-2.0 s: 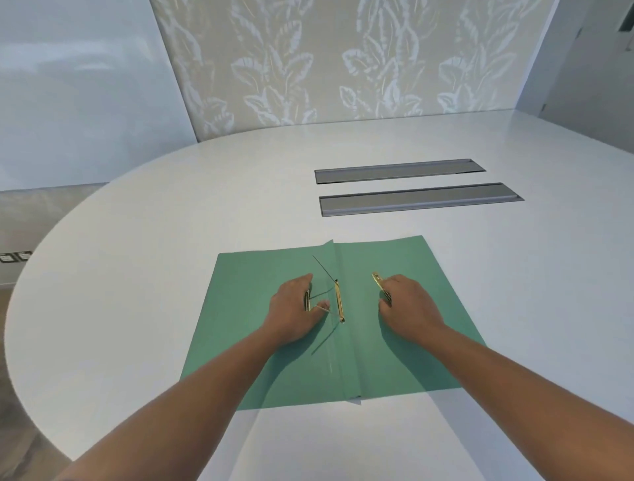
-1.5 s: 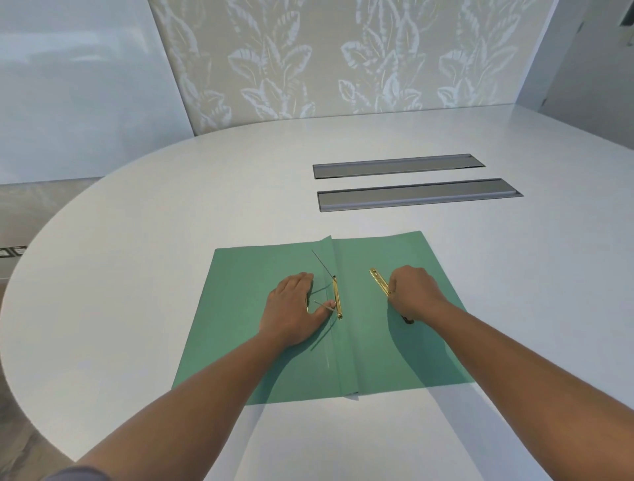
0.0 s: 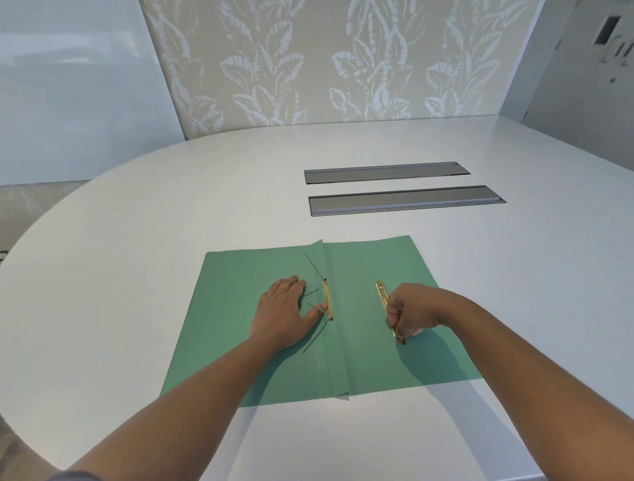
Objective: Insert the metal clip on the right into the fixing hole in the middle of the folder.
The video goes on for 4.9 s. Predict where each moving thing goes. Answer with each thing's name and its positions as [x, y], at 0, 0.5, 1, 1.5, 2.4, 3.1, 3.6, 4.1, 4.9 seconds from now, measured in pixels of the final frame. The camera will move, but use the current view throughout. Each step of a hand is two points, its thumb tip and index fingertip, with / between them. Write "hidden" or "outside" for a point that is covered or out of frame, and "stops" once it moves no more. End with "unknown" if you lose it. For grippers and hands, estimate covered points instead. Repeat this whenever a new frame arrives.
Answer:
gold metal clip bar: [389, 310] [389, 312] [349, 290] [331, 302] [335, 274] [334, 268] [330, 270] [332, 275] [332, 298]
left hand: [323, 303]/[302, 282] [322, 303]/[303, 283] [322, 304]/[307, 276] [322, 304]/[308, 274] [327, 305]/[308, 263] [324, 275]/[327, 277] [322, 280]/[325, 287] [322, 278]/[325, 282] [313, 289]/[307, 263]
right hand: [404, 335]/[398, 330] [406, 330]/[402, 335] [358, 313]/[359, 319] [339, 314]/[334, 319] [337, 283]/[335, 267] [334, 275]/[334, 257] [332, 275]/[326, 260] [338, 279]/[328, 266] [339, 308]/[338, 291]

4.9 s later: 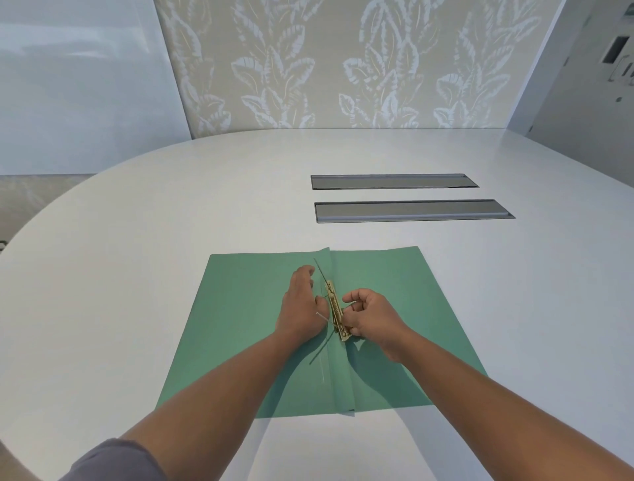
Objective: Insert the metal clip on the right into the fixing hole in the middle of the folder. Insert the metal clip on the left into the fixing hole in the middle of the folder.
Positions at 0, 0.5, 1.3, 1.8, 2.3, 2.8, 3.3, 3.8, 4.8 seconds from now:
gold metal clip bar: [337, 310] [338, 312] [340, 301] [351, 286] [343, 286] [345, 290] [329, 306] [332, 310] [335, 314]
left hand: [317, 300]/[312, 273] [313, 311]/[319, 303] [330, 300]/[335, 305] [330, 303]/[335, 309] [337, 303]/[343, 310] [339, 302]/[342, 313] [316, 309]/[325, 300] [316, 312]/[331, 309] [336, 316]/[334, 308]
right hand: [344, 321]/[343, 303] [339, 349]/[335, 308] [345, 316]/[342, 303] [344, 292]/[342, 284] [350, 289]/[347, 286] [347, 296]/[345, 289] [345, 322]/[337, 319] [338, 322]/[337, 320] [343, 336]/[342, 335]

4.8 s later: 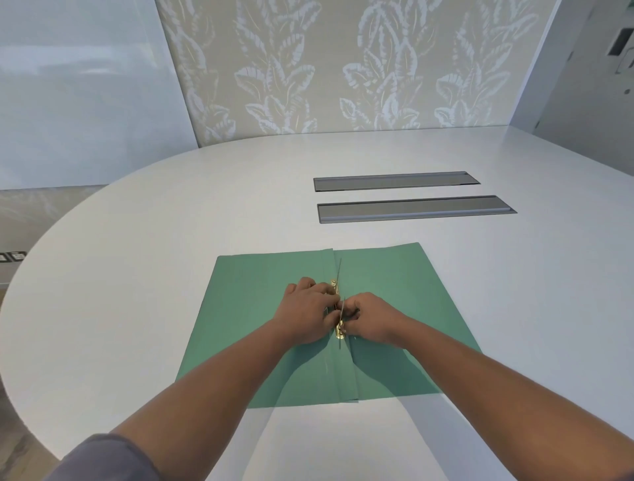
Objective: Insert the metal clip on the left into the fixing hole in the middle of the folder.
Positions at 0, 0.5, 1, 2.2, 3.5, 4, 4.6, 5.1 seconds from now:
right hand: [346, 329]/[345, 329] [329, 309]/[340, 316] [353, 325]/[347, 339] [345, 343]/[343, 333] [336, 349]/[340, 323] [342, 297]/[340, 290] [338, 282]/[340, 285] [332, 281]/[331, 281]

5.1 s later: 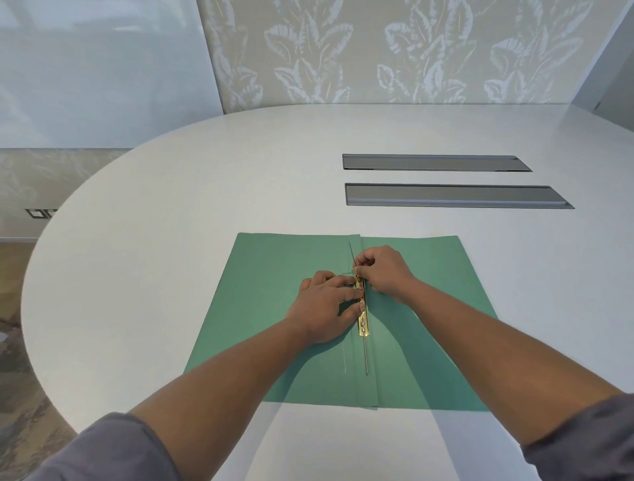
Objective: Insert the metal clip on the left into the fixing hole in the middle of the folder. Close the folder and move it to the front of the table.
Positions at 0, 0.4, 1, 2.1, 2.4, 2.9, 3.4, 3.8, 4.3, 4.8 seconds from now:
green paper folder: [356, 314] [356, 314] [356, 314] [356, 314] [356, 314] [356, 314] [356, 314] [356, 315] [360, 317] [392, 311]
left hand: [362, 303]/[361, 291] [362, 302]/[361, 290] [361, 303]/[361, 290] [362, 303]/[361, 289] [351, 298]/[359, 287] [303, 286]/[280, 273] [270, 291]/[222, 273] [254, 277]/[211, 250] [270, 202]/[285, 204] [386, 177]/[377, 213]
right hand: [357, 271]/[355, 271] [361, 267]/[362, 268] [362, 269]/[367, 263] [369, 310]/[367, 296] [369, 318]/[369, 295] [368, 317]/[365, 292] [369, 317]/[365, 293] [368, 319]/[364, 294] [365, 319]/[361, 294] [423, 255]/[403, 253]

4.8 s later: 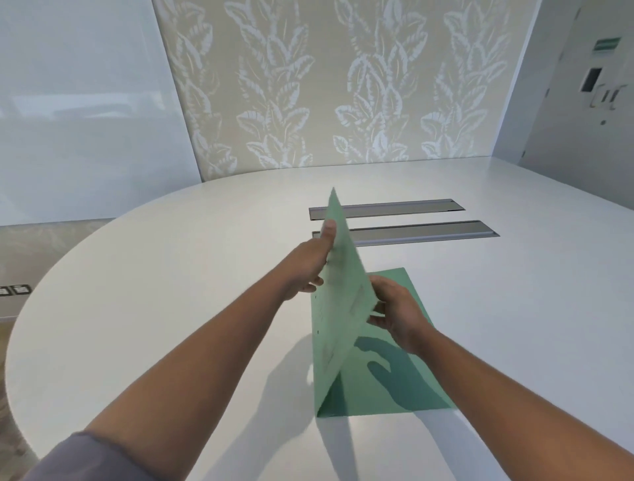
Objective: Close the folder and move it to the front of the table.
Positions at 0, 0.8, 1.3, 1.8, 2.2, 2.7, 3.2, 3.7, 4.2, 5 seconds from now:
green paper folder: [352, 327] [347, 327] [343, 332] [343, 331] [335, 292] [305, 254] [288, 240] [277, 239] stops
left hand: [330, 220]/[331, 249] [331, 322]/[307, 303] [306, 322]/[285, 303] [302, 318]/[298, 309] [287, 283]/[280, 270] [263, 251]/[257, 244] [262, 261]/[249, 257] [250, 254]/[244, 252] stops
right hand: [371, 278]/[357, 280] [393, 315]/[383, 310] [370, 333]/[388, 319] [369, 334]/[387, 321] [371, 297]/[376, 291] [356, 285]/[351, 271] [328, 256]/[324, 244] [309, 261]/[309, 250] [302, 259]/[308, 263] [307, 256]/[311, 258]

